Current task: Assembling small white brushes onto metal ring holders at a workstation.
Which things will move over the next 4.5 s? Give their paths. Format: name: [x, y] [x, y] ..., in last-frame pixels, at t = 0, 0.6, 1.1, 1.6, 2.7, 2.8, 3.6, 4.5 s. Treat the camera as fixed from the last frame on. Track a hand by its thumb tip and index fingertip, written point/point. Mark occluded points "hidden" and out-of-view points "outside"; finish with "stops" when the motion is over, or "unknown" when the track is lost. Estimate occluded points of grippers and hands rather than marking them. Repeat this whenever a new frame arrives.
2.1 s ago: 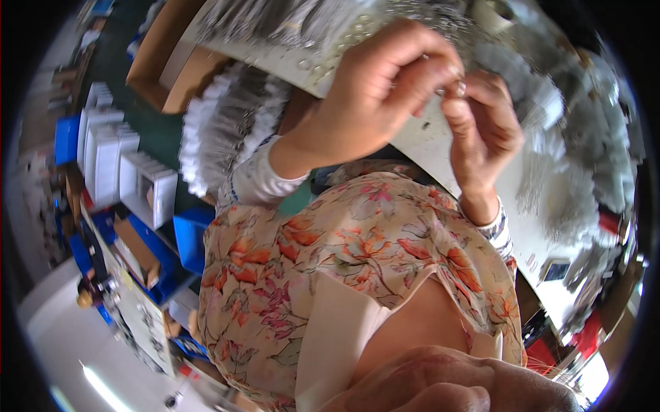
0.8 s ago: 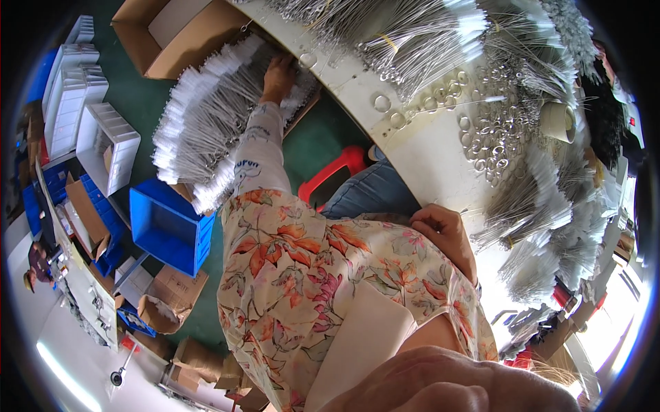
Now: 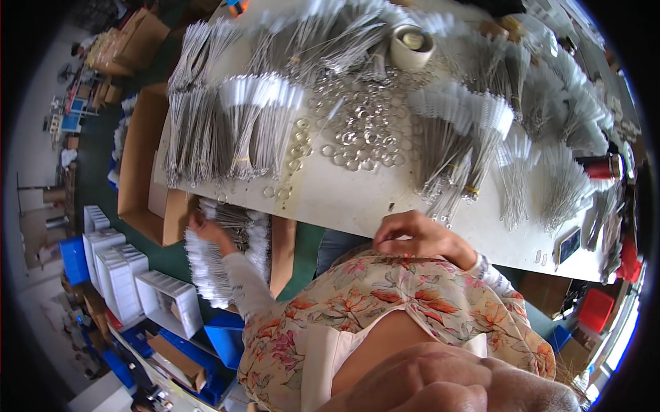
bunch of white wire brushes: hidden hidden [254, 31] [330, 28] [356, 22] [358, 24] [426, 155] [511, 234]
left hand: [202, 210]/[196, 207] [253, 59]/[245, 55] [252, 49]/[248, 50] [314, 41]/[308, 39] [336, 27]/[339, 32] [343, 36]/[345, 43] [495, 154]/[501, 144] [443, 239]/[449, 226]
right hand: [386, 250]/[382, 247] [482, 50]/[478, 53] [447, 36]/[450, 38] [477, 28]/[477, 31] [548, 99]/[554, 105] [549, 99]/[553, 105] [537, 172]/[530, 146] [462, 233]/[462, 234]

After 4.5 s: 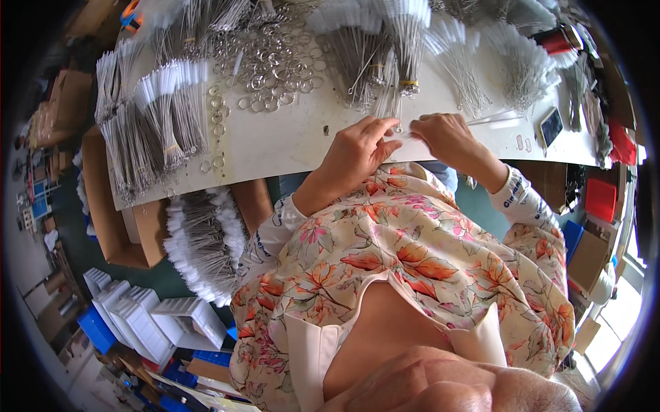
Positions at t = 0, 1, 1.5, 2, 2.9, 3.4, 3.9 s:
bunch of white wire brushes: [480, 121] [335, 104] [444, 97] [325, 99] [366, 137] stops
metal ring holder: hidden [325, 102] [333, 123] [318, 101] [287, 144] stops
bunch of white wire brushes: hidden hidden hidden hidden [343, 31] [353, 4] [473, 40]
left hand: [396, 143]/[396, 126] [324, 85]/[321, 80] [334, 116]/[343, 102] [314, 109]/[314, 80] [222, 92]/[216, 96] [137, 146]/[131, 148] [128, 144]/[126, 148]
right hand: [421, 134]/[422, 134] [343, 109]/[336, 107] [360, 135]/[349, 128] [335, 97]/[326, 104] [342, 36]/[353, 35] [355, 18]/[356, 20] [467, 56]/[472, 58]

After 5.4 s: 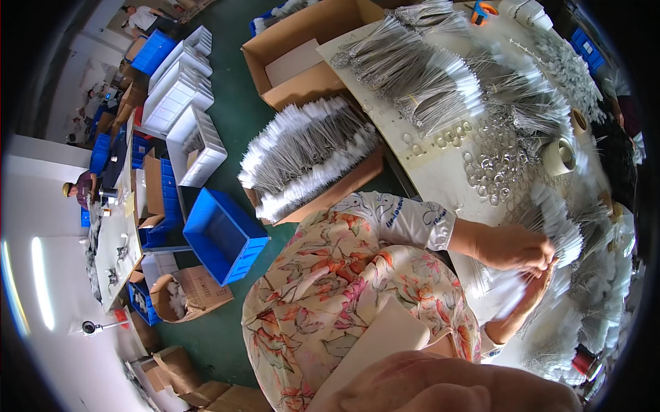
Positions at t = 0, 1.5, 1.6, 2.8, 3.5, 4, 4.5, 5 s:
bunch of white wire brushes: [476, 270] [490, 283] [495, 282] [498, 254] [486, 236] [522, 219] [365, 181] [345, 138]
metal ring holder: hidden [464, 216] [476, 216] [507, 226] [499, 212] [523, 216] hidden hidden
bunch of white wire brushes: [516, 283] [493, 287] [497, 289] [504, 254] [491, 248] hidden hidden hidden
left hand: [534, 273]/[540, 269] [467, 212]/[464, 209] [478, 208]/[481, 208] [512, 219]/[519, 213] [504, 207]/[500, 210] [521, 205]/[523, 208] [362, 185]/[363, 185] [357, 143]/[356, 139]
right hand: [553, 264]/[543, 250] [462, 236]/[466, 235] [472, 237]/[471, 233] [512, 236]/[509, 233] [498, 229]/[498, 223] [510, 220]/[516, 216] [462, 237]/[454, 243] [459, 240]/[451, 248]

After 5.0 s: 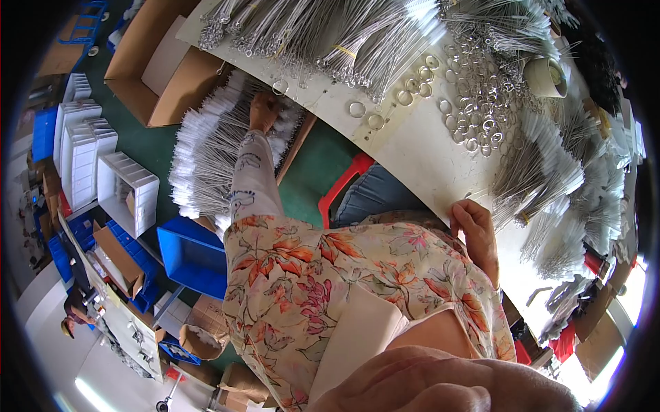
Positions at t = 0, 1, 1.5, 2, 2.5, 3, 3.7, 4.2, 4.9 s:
bunch of white wire brushes: hidden hidden hidden outside outside hidden [468, 10] [430, 22] [577, 158]
few white wire brushes: hidden hidden hidden [572, 92] [577, 93] [590, 172] [609, 166] [580, 113] [621, 143]
left hand: [280, 102]/[276, 98] outside outside outside outside outside [454, 43]/[454, 53] [417, 64]/[420, 75] [553, 202]/[543, 199]
right hand: [456, 207]/[448, 214] [594, 132]/[587, 128] [548, 78]/[550, 78] [571, 103]/[574, 107] [572, 109]/[574, 108] [588, 173]/[589, 181] [608, 162]/[606, 155] [573, 119]/[575, 124] [615, 145]/[613, 145]

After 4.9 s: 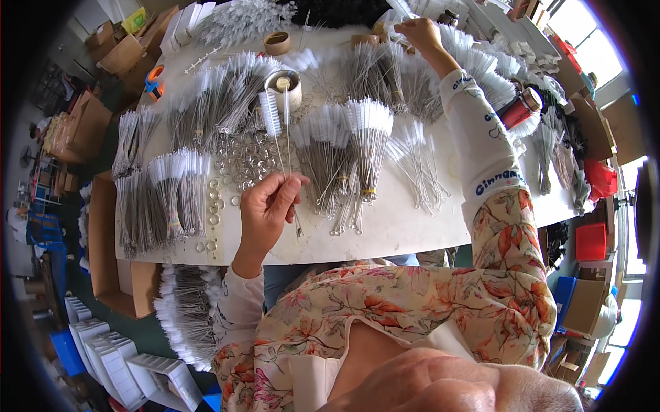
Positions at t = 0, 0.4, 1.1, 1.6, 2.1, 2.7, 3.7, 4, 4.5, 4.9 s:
bunch of white wire brushes: [276, 134] [246, 163] [244, 159] [331, 189] [389, 232] [371, 250] [323, 221] [361, 239] [339, 245] [307, 226]
few white wire brushes: [397, 19] [400, 40] [447, 37] [388, 188] hidden hidden hidden hidden hidden hidden
metal ring holder: hidden hidden hidden hidden hidden hidden [303, 220] [310, 229] [306, 238] [304, 228]
left hand: [294, 182]/[303, 184] [268, 196]/[278, 199] [284, 190]/[291, 188] [381, 181]/[381, 171] [386, 244]/[391, 234] [357, 264]/[353, 254] [292, 215]/[293, 218] [297, 221]/[300, 219] [305, 242]/[302, 223] [300, 232]/[300, 215]
right hand: [394, 30]/[400, 31] [398, 49]/[408, 57] [441, 45]/[434, 49] [417, 179]/[399, 161] [418, 203]/[414, 208] [364, 247]/[365, 256] [328, 226]/[326, 224] [316, 246]/[313, 242] [325, 247]/[319, 242] [312, 229]/[309, 231]

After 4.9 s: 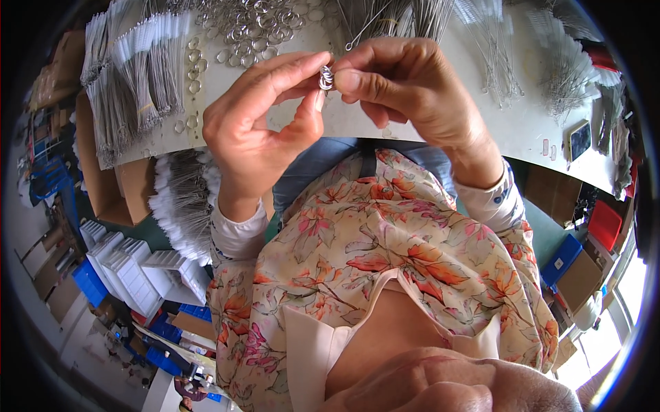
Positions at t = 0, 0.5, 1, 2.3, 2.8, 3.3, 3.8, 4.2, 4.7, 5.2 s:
bunch of white wire brushes: [330, 79] [334, 99] [309, 98] [389, 101] stops
metal ring holder: [325, 78] [313, 96] [300, 91] [286, 115] [286, 115] [286, 115] [286, 115] [286, 115] [286, 115] hidden
bunch of white wire brushes: hidden hidden hidden outside [519, 22] [573, 55] [595, 60] outside [452, 116] [387, 130]
left hand: [316, 86]/[317, 54] [304, 101]/[307, 69] [287, 95]/[291, 69] [112, 69]/[109, 73] [118, 100]/[118, 103] [103, 112]/[102, 119] [101, 77]/[117, 65] [443, 50]/[447, 31] [421, 111]/[446, 81] [384, 138]/[378, 125]
right hand: [340, 80]/[334, 84] [328, 95]/[321, 97] [323, 103]/[320, 102] outside [519, 38]/[520, 42] [595, 51]/[587, 46] [595, 62]/[593, 64] [455, 31]/[426, 18] [486, 50]/[465, 46] [385, 130]/[375, 141]

